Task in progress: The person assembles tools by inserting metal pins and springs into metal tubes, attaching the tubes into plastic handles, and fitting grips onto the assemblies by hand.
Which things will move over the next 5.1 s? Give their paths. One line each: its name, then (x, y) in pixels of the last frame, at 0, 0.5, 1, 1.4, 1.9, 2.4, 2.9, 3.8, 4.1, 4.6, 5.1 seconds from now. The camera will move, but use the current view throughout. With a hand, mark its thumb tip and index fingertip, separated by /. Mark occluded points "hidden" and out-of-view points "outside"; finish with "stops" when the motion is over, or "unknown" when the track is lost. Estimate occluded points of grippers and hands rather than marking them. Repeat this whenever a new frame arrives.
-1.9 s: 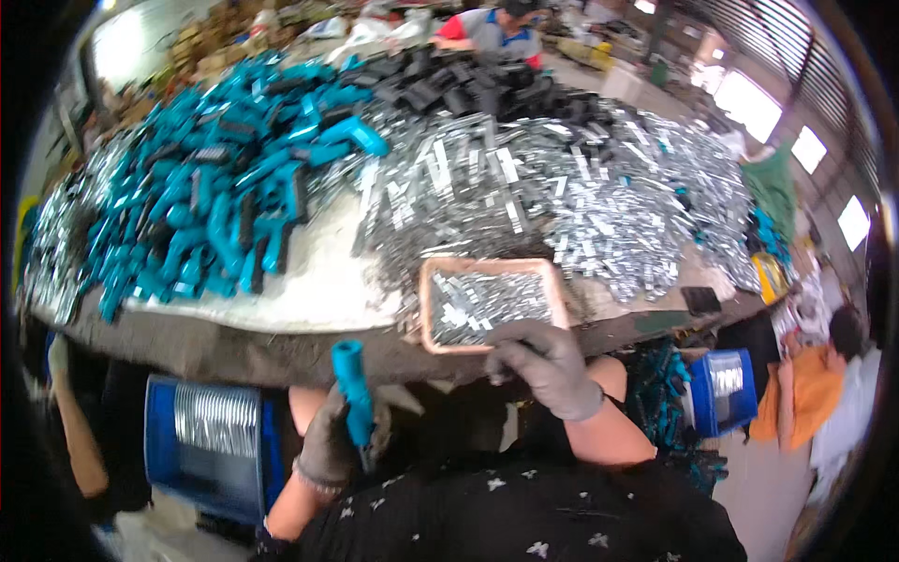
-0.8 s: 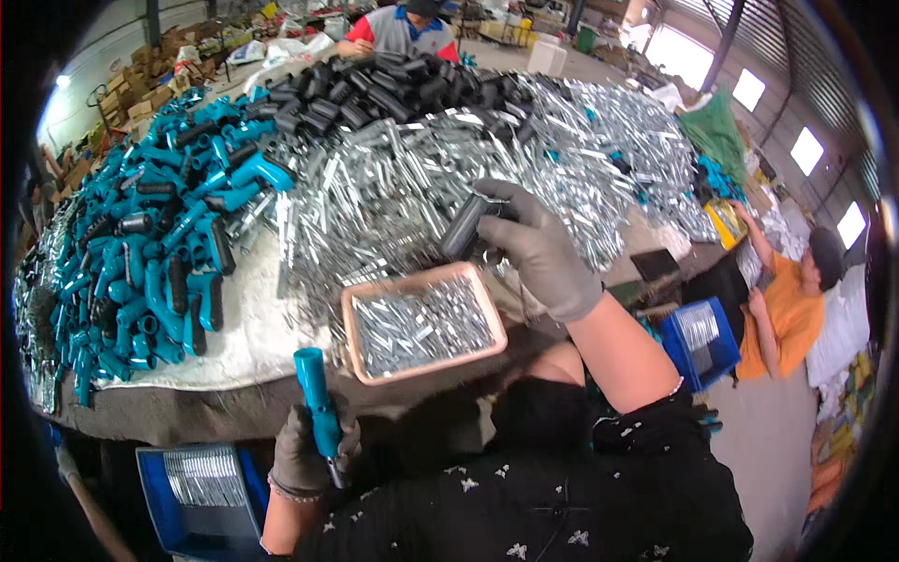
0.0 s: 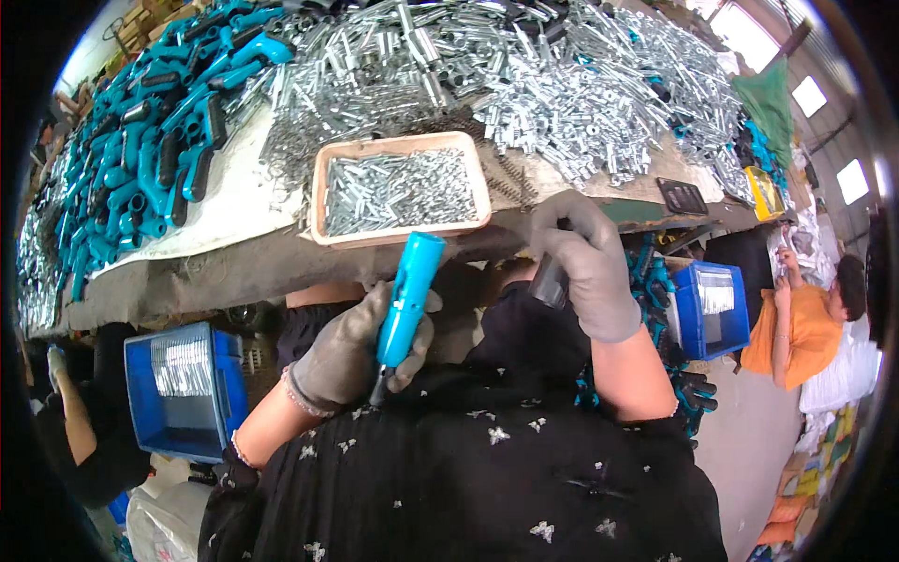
teal tube with metal insert: (405, 312) (358, 265) (368, 232) (370, 227) (398, 226) (405, 223) (396, 220) (358, 219) (366, 218) (388, 205) (395, 229)
black grip sleeve: (552, 278) hidden hidden hidden (477, 246) (456, 262) (465, 282) hidden hidden (491, 228) (459, 267)
left hand: (368, 283)/(437, 304) (317, 243)/(376, 257) (337, 199)/(387, 228) (345, 204)/(385, 210) (378, 192)/(407, 187) (387, 200)/(402, 184) (410, 239)/(401, 194) (326, 180)/(385, 186) (332, 180)/(393, 181) (358, 165)/(421, 160) (350, 198)/(425, 231)
right hand: (546, 228)/(529, 221) (452, 190)/(443, 187) (453, 195)/(446, 189) (454, 194)/(456, 188) (445, 193)/(435, 197) (425, 221)/(423, 211) (404, 226)/(408, 239) (452, 196)/(456, 188) (454, 188)/(452, 187) (453, 178)/(440, 174) (416, 233)/(433, 197)

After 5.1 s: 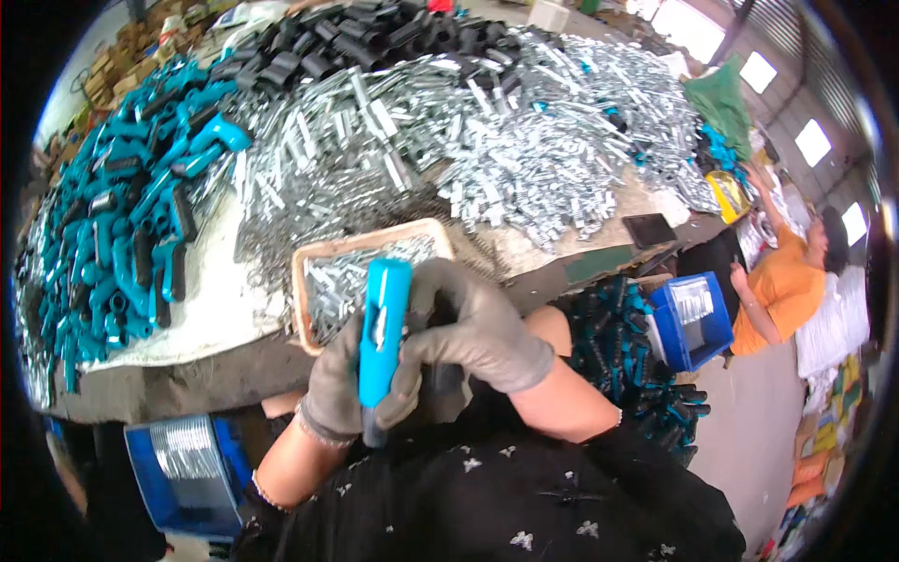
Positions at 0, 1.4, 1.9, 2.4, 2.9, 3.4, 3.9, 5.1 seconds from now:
teal tube with metal insert: (381, 344) (364, 337) (407, 355) (389, 367) (397, 363) (375, 391) (397, 391) (386, 389)
black grip sleeve: (445, 375) (485, 354) (422, 293) (404, 306) (414, 305) (380, 346) (406, 351) (389, 353)
left hand: (333, 322)/(408, 339) (333, 327)/(386, 305) (384, 350)/(426, 352) (357, 337)/(421, 346) (374, 329)/(428, 338) (326, 367)/(407, 359) (401, 362)/(412, 362) (395, 361)/(401, 340)
right hand: (402, 353)/(411, 310) (461, 281)/(441, 274) (411, 183)/(399, 186) (429, 280)/(400, 233) (420, 279)/(408, 234) (395, 342)/(376, 294) (498, 262)/(511, 263) (520, 253)/(529, 242)

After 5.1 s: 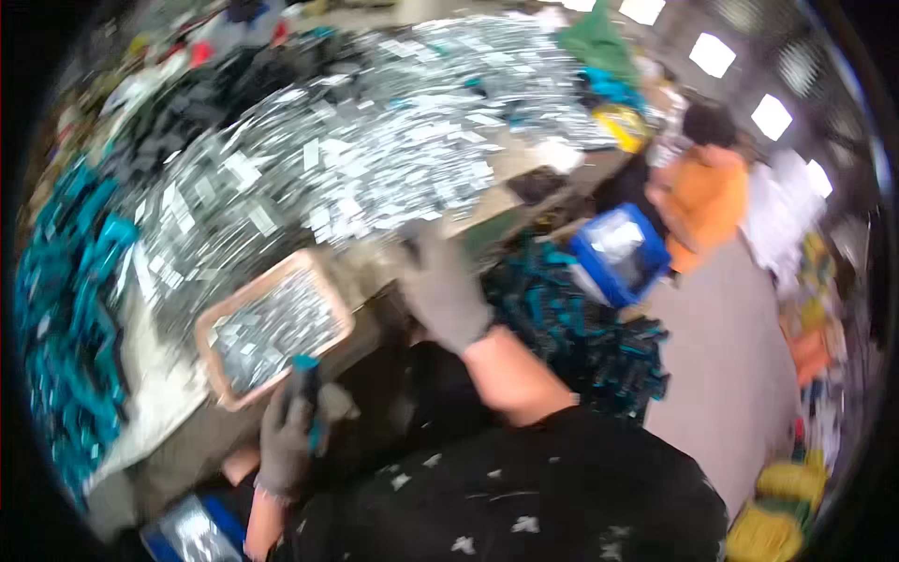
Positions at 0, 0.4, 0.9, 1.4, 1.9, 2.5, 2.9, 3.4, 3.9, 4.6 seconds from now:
teal tube with metal insert: (312, 419) (323, 416) (319, 440) (316, 466) (214, 506) (243, 502) (314, 508) (329, 518) (335, 542) (315, 511)
black grip sleeve: (303, 385) (322, 417) (317, 447) (333, 445) (208, 492) (240, 484) (335, 497) (340, 493) (354, 515) (331, 492)
coil spring: hidden hidden (325, 421) hidden hidden (234, 451) hidden hidden hidden hidden
teal pistol-grip handle: hidden hidden hidden hidden (115, 358) (230, 428) (374, 472) (385, 447) (394, 456) (399, 454)
left hand: (306, 391)/(314, 369) (325, 424)/(330, 415) (322, 452)/(324, 440) (340, 472)/(312, 433) (220, 505)/(211, 481) (256, 500)/(241, 480) (336, 512)/(347, 505) (365, 512)/(324, 479) (344, 518)/(374, 524) (353, 516)/(331, 480)
right hand: (391, 255)/(400, 240) (346, 378)/(341, 364) (355, 417)/(348, 397) (333, 442)/(324, 432) (102, 357)/(110, 332) (209, 452)/(233, 429) (389, 491)/(355, 449) (360, 473)/(337, 437) (405, 461)/(385, 475) (386, 446)/(350, 443)

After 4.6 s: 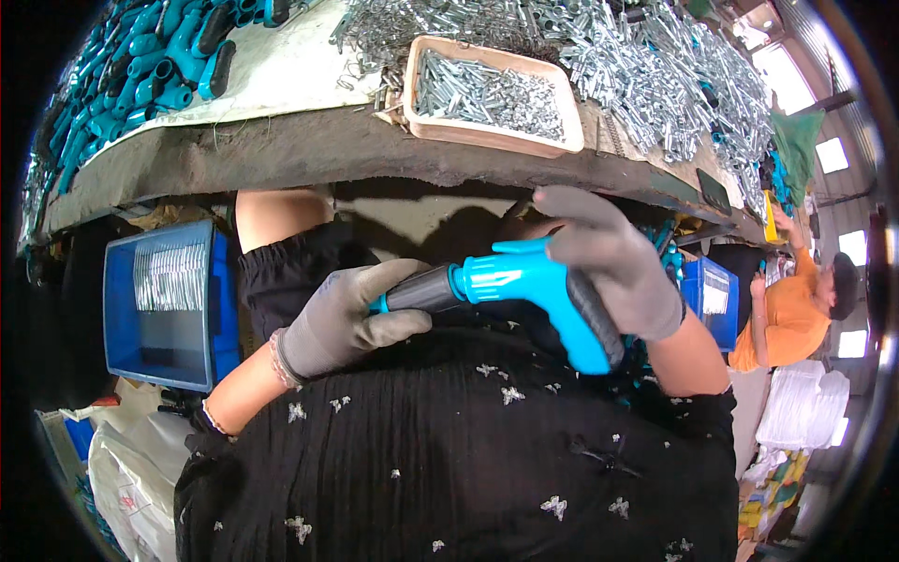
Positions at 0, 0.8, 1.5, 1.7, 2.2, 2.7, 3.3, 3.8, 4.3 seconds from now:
teal tube with metal insert: (379, 303) (394, 287) (401, 292) (414, 296) (388, 306) (403, 321) (248, 240) (210, 249) (346, 305)
black grip sleeve: (421, 291) (445, 272) (449, 284) (462, 286) (422, 299) (439, 315) (242, 171) (195, 179) (380, 287)
teal pistol-grip handle: (551, 288) (569, 231) (582, 275) (568, 260) (543, 268) (536, 296) (287, 26) (224, 36) (491, 229)
left hand: (430, 332)/(425, 280) (441, 311)/(442, 247) (455, 317)/(441, 287) (459, 323)/(452, 269) (434, 332)/(441, 290) (441, 354)/(442, 300) (249, 183)/(261, 191) (183, 194)/(213, 173) (396, 332)/(408, 275)
right hand: (569, 263)/(542, 234) (566, 291)/(601, 187) (595, 266)/(604, 205) (601, 235)/(603, 186) (653, 279)/(623, 228) (646, 231)/(609, 182) (538, 282)/(505, 242) (453, 299)/(422, 277) (602, 243)/(624, 146)

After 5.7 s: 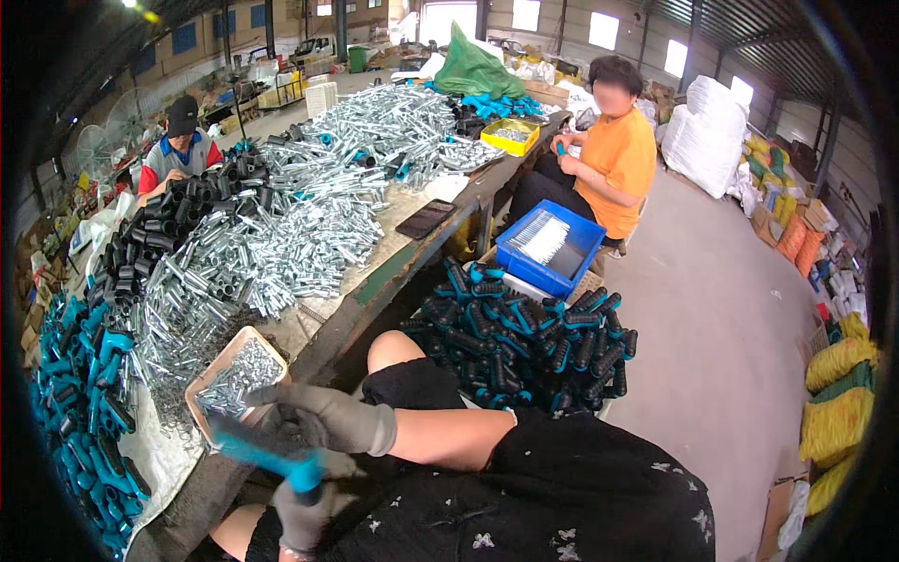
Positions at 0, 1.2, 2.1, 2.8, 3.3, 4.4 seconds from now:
teal tube with metal insert: (308, 496) (231, 518) (267, 530) (280, 525) (276, 524) (277, 545)
black grip sleeve: (306, 489) (212, 544) (248, 554) (256, 545) (254, 544) outside
teal pistol-grip handle: (274, 450) outside outside (235, 555) hidden outside
silver metal nozzle: hidden hidden (304, 488) (318, 489) (327, 473) (314, 490)
left hand: (334, 488)/(323, 473) (242, 504)/(245, 489) (274, 510)/(288, 486) (301, 502)/(315, 478) (289, 504)/(303, 481) (287, 532)/(283, 511)
right hand: (275, 402)/(252, 406) (292, 292)/(288, 273) (311, 495)/(291, 478) (331, 481)/(325, 466) (322, 481)/(320, 474) (312, 499)/(311, 491)

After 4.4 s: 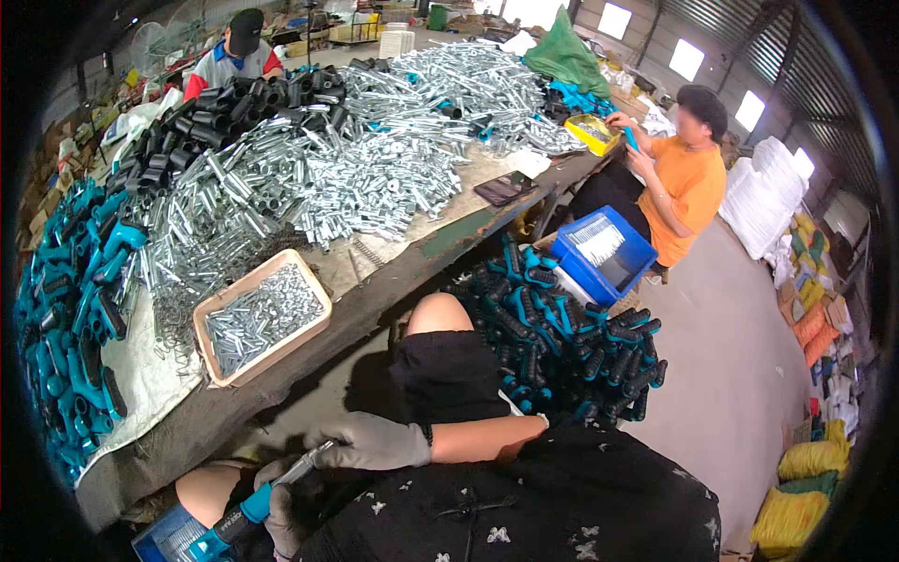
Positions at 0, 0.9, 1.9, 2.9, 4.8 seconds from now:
teal tube with metal insert: (261, 502) (281, 493) (339, 431) hidden hidden
black grip sleeve: (233, 527) (242, 513) (343, 415) hidden hidden
teal pistol-grip handle: (207, 548) (197, 532) (350, 386) (332, 438) hidden
silver metal nozzle: (322, 450) (352, 454) (330, 451) hidden hidden
left hand: (278, 490)/(276, 464) (316, 482)/(310, 475) (283, 434)/(273, 424) (294, 452)/(283, 435) (337, 433)/(334, 425)
right hand: (318, 462)/(316, 450) (346, 471)/(347, 456) (352, 397)/(361, 377) (342, 438)/(336, 427) (328, 443)/(328, 437)

